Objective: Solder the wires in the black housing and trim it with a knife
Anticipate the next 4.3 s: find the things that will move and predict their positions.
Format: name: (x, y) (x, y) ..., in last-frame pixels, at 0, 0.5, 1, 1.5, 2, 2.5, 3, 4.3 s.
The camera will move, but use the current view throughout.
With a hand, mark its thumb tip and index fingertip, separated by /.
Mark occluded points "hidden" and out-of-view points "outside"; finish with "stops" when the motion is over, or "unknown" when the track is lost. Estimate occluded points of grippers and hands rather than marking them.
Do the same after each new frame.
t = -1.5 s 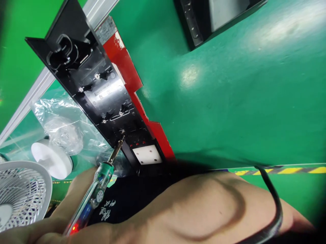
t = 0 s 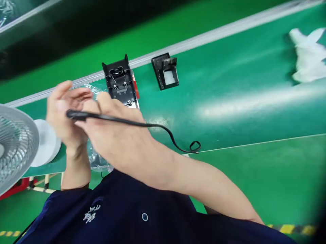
soldering iron with clear handle: (76, 115) (93, 107) (95, 117) (100, 119) (97, 118) (102, 117) (102, 117) (99, 114)
left hand: (64, 101)/(69, 85) (107, 131)/(110, 128) (108, 133)/(112, 132) (108, 132)/(112, 129) stops
right hand: (83, 121)/(83, 116) (80, 114)/(92, 111) (81, 118)/(94, 120) (87, 118)/(101, 121) (86, 116)/(102, 122) (93, 116)/(104, 122) (92, 115)/(103, 120) (89, 115)/(113, 128)

